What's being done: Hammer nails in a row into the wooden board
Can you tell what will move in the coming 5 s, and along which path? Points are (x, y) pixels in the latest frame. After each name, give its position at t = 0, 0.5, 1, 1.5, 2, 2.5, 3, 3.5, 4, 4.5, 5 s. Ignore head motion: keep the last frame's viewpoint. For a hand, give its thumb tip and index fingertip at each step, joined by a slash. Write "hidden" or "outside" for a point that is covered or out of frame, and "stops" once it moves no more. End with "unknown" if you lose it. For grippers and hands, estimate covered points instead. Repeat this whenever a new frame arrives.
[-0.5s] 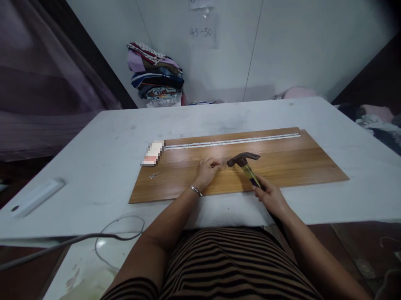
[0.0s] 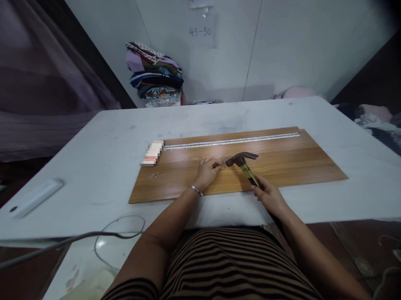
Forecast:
claw hammer with yellow-green handle: (247, 172) (243, 171) (240, 170) stops
right hand: (252, 186)/(248, 174) (249, 185)/(244, 173) (245, 184)/(240, 170) stops

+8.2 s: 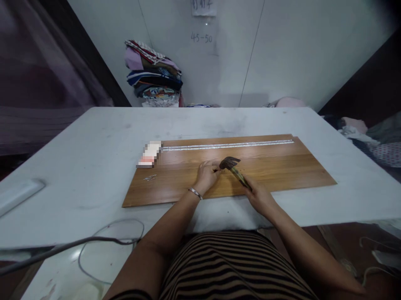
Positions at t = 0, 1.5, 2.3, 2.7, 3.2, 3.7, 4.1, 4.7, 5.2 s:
left hand: (221, 171)/(221, 172) (195, 182)/(198, 183) stops

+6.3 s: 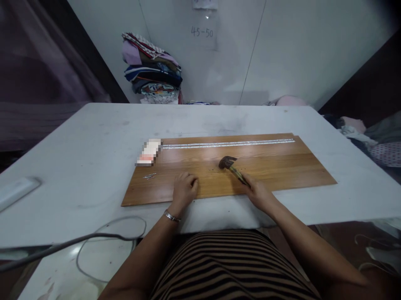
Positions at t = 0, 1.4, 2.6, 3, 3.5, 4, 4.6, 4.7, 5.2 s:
claw hammer with yellow-green handle: (237, 173) (237, 173) (247, 174) stops
left hand: (196, 181)/(198, 181) (195, 181)/(198, 181) (154, 175)/(158, 177) (155, 174)/(153, 177) (154, 173)/(151, 177) (152, 172)/(151, 175) (156, 170)/(156, 166) (156, 171)/(157, 169) (197, 169)/(196, 165)
right hand: (244, 185)/(237, 173) (244, 186)/(237, 173) (250, 186)/(247, 174) stops

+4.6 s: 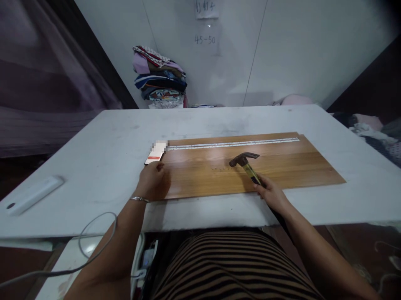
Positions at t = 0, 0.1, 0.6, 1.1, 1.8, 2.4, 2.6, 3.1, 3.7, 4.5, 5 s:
small metal nail: hidden hidden (201, 165) (228, 164) (229, 166) stops
left hand: (163, 169)/(163, 166) (163, 171)/(164, 169) (201, 168)/(200, 164) (227, 166)/(225, 154) (228, 168)/(228, 157) (228, 169)/(227, 158) (228, 169)/(226, 157) (228, 169)/(226, 156) (228, 169)/(226, 156) (227, 168)/(226, 157) (227, 170)/(227, 169)

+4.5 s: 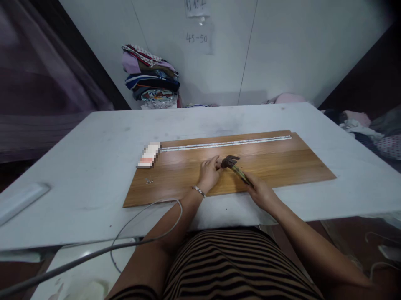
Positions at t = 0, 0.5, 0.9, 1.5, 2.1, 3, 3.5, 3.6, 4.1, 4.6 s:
left hand: (221, 168)/(220, 156) (221, 170)/(221, 168) stops

